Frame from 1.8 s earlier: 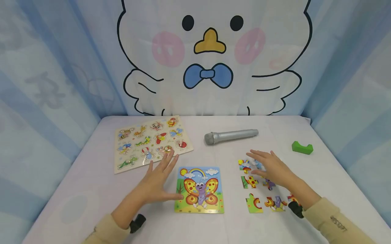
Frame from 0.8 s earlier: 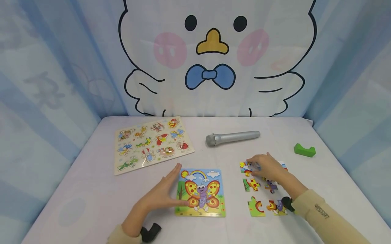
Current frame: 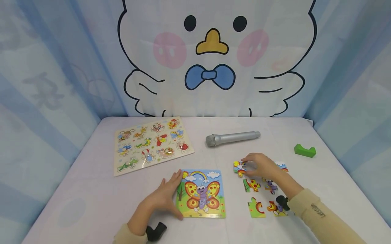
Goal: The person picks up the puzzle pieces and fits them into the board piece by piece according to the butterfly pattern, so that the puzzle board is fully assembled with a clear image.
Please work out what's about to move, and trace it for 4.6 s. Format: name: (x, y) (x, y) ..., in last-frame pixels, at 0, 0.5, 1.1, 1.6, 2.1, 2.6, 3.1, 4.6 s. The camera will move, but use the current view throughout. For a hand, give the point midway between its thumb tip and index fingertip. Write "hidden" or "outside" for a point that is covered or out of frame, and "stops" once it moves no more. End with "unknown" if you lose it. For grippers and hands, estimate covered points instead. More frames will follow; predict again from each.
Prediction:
butterfly puzzle board: (201, 193) (202, 189) (203, 184) stops
sun puzzle piece: (240, 167) (226, 170) (210, 170) (196, 171) (191, 170) stops
right hand: (242, 167) (229, 168) (211, 170) (198, 171) (193, 172) (193, 171) (193, 171) (261, 164)

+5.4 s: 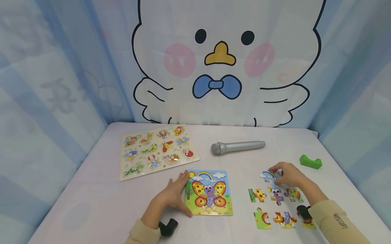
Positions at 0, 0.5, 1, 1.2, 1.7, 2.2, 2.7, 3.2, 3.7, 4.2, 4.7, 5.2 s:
rainbow puzzle piece: (268, 176) (265, 173) (251, 173) (244, 172) (224, 176) (209, 177) stops
right hand: (271, 176) (268, 173) (254, 173) (246, 173) (225, 176) (213, 178) (208, 180) (208, 180) (209, 179) (221, 175) (245, 173) (266, 172)

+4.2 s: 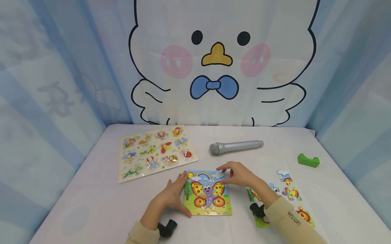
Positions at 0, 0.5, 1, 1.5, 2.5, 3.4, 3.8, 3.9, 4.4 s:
cloud puzzle piece: (285, 177) (285, 177) (285, 177) (285, 177) (285, 176) (275, 175) (263, 174) (259, 174) (246, 176)
right hand: (220, 175) (243, 172) (264, 171) (277, 173) (285, 175) (275, 174) (263, 174) (260, 174) (246, 175)

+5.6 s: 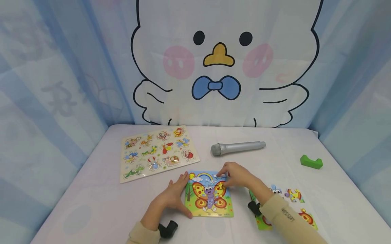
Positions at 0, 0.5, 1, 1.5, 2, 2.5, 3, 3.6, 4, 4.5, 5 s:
tree and wing puzzle piece: (252, 195) (252, 195) (252, 195) (252, 195) (252, 195) (252, 195) (258, 195) (258, 196) (247, 194) (219, 192) (202, 191)
right hand: (221, 180) (219, 182) (220, 181) (223, 178) (237, 181) (251, 188) (258, 194) (258, 197) (247, 194) (222, 192) (205, 192)

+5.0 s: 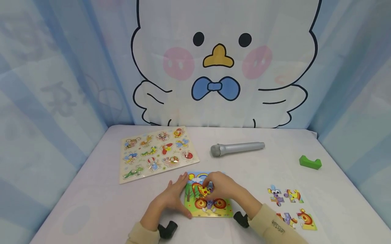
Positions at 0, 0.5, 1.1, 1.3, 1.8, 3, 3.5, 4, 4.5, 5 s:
right hand: (204, 192) (198, 192) (198, 192) (197, 192) (198, 192) (224, 185) (245, 186) (264, 190) (275, 194) (276, 193)

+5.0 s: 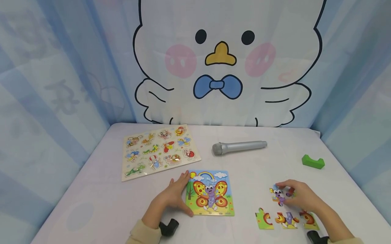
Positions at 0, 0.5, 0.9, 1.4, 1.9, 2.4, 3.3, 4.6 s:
butterfly face puzzle piece: (278, 195) (277, 194) (267, 193) (251, 192) (234, 192) (217, 192) (210, 191) (210, 191)
right hand: (278, 193) (277, 193) (267, 191) (250, 190) (236, 190) (220, 189) (211, 191) (211, 187)

